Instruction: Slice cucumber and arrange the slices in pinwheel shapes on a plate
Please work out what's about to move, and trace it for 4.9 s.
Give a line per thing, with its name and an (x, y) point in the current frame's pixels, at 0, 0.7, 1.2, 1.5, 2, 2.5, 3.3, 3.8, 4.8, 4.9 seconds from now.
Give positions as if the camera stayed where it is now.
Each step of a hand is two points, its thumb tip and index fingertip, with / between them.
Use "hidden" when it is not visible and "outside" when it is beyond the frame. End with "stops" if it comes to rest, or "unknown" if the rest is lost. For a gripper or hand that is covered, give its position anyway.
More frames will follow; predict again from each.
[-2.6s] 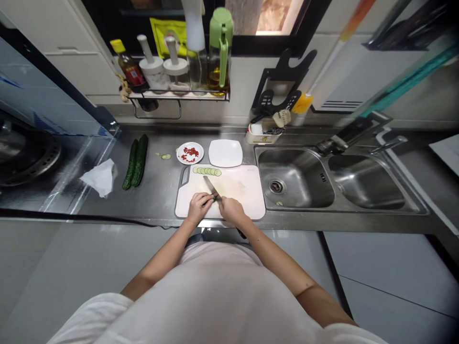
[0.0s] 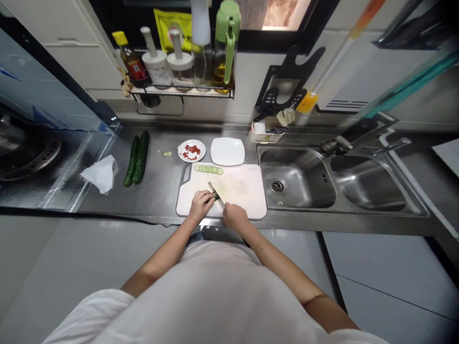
kitchen knife with black handle: (222, 203) (218, 198) (224, 209) (221, 204) (218, 198) (220, 202) (217, 197) (216, 195) (227, 207) (229, 204)
right hand: (227, 210)/(226, 210) (222, 203)/(220, 201) (230, 216)/(229, 216) (227, 211)/(225, 211) (221, 204)/(220, 203) (225, 209)/(224, 208) (221, 203)/(220, 201) (218, 199)/(218, 197) (233, 212)/(231, 212) (234, 210)/(233, 210)

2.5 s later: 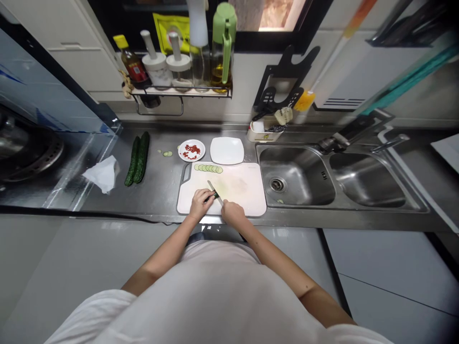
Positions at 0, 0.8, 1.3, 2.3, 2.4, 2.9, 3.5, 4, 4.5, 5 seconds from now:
kitchen knife with black handle: (220, 200) (217, 196) (216, 194) (227, 205) (229, 202) (234, 195) (236, 195) (237, 200) (242, 200) (243, 200)
small bunch of cucumber slices: hidden hidden hidden hidden hidden (227, 189) (226, 191) (220, 181) (221, 171) (222, 171)
left hand: (213, 196)/(215, 194) (213, 196)/(215, 194) (213, 195)/(214, 193) (212, 194)/(213, 191) (211, 193)/(213, 190) (201, 186)/(203, 181) (226, 187)/(225, 186) (218, 178)/(219, 178) (219, 169)/(220, 168) (223, 171)/(222, 170)
right hand: (226, 207)/(224, 206) (221, 201)/(220, 199) (218, 197)/(218, 195) (233, 210)/(232, 210) (234, 208)/(233, 208) (239, 199)/(237, 197) (237, 200)/(235, 192) (243, 204)/(241, 197) (248, 205)/(246, 198) (248, 205)/(247, 198)

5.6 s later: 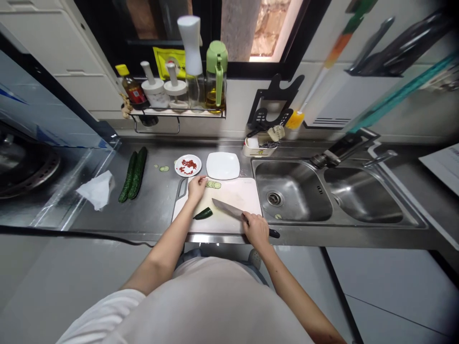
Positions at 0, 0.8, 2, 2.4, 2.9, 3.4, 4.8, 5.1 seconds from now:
kitchen knife with black handle: (240, 214) (236, 213) (235, 210) (237, 211) (238, 211) (238, 210) (223, 218) (224, 216)
short cucumber piece: (204, 214) (205, 212) (172, 189) stops
left hand: (206, 179)/(206, 177) (208, 216)/(209, 207) (178, 188)/(169, 182) (215, 188)/(214, 183) (217, 186)/(217, 182) (206, 194)/(206, 193) (199, 197)/(198, 194) (199, 197)/(198, 194)
right hand: (246, 221)/(243, 214) (240, 217)/(239, 216) (239, 215)/(240, 218) (240, 215)/(241, 217) (241, 215)/(242, 217) (241, 215)/(241, 216) (230, 223)/(230, 223) (230, 222)/(229, 222)

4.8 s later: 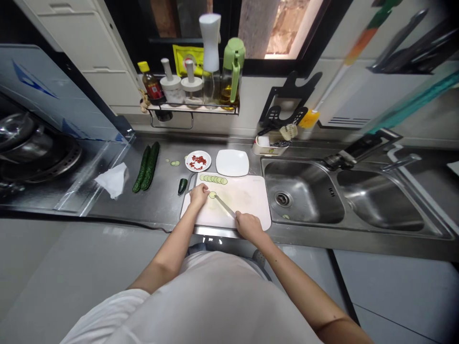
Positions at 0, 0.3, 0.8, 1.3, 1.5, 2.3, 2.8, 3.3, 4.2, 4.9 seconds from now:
kitchen knife with black handle: (232, 213) (232, 212) (232, 211) (229, 208) (229, 207) (229, 206) (229, 204) (229, 205) (248, 208) (246, 209)
round cucumber slice: (212, 195) (212, 195) (212, 195) (212, 195) (212, 195) (212, 195) (212, 195) (212, 195) (213, 195) (204, 185)
left hand: (208, 192)/(207, 189) (208, 192)/(207, 189) (208, 192)/(208, 189) (208, 192)/(207, 189) (208, 192)/(208, 189) (208, 192)/(207, 189) (208, 192)/(207, 189) (208, 192)/(208, 189) (211, 194)/(210, 193) (200, 184)/(200, 185)
right hand: (238, 218)/(238, 218) (238, 218)/(238, 218) (238, 216)/(237, 217) (235, 213)/(233, 213) (234, 212)/(232, 212) (236, 212)/(233, 211) (237, 208)/(234, 208) (237, 208)/(233, 208) (251, 214)/(252, 217) (249, 214)/(250, 217)

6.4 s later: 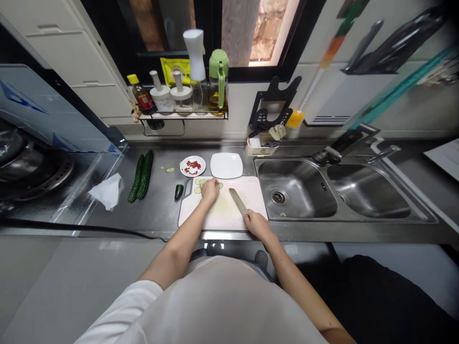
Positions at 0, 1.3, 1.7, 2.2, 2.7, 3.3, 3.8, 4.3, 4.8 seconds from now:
kitchen knife with black handle: (243, 210) (236, 214) (233, 215) (233, 215) (231, 215) (229, 211) stops
round cucumber slice: (219, 185) (213, 198) stops
left hand: (216, 185)/(219, 184) (207, 197)/(207, 193) stops
right hand: (246, 215)/(246, 216) (241, 219)/(242, 219) (237, 219)/(238, 220) (238, 219)/(238, 220) (237, 220)/(236, 220) (236, 217)/(234, 217) (235, 214)/(232, 214) stops

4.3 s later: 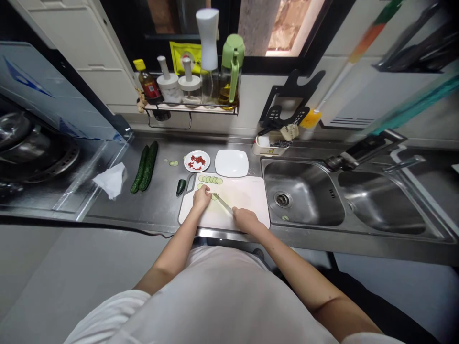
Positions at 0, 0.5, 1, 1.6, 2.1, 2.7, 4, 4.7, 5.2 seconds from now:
kitchen knife with black handle: (230, 210) (230, 208) (230, 206) (232, 209) (244, 212) stops
round cucumber slice: hidden hidden hidden hidden hidden hidden (220, 180) (220, 189) (219, 195)
left hand: (209, 194)/(209, 191) (209, 194)/(209, 190) (209, 194)/(209, 191) (209, 194)/(209, 190) (214, 196)/(212, 193) (210, 194)/(210, 195) (220, 183)/(219, 178) (217, 188)/(218, 186) (215, 193)/(214, 189)
right hand: (237, 215)/(234, 215) (238, 214)/(234, 213) (238, 212)/(234, 211) (240, 213)/(237, 211) (248, 216)/(248, 217) stops

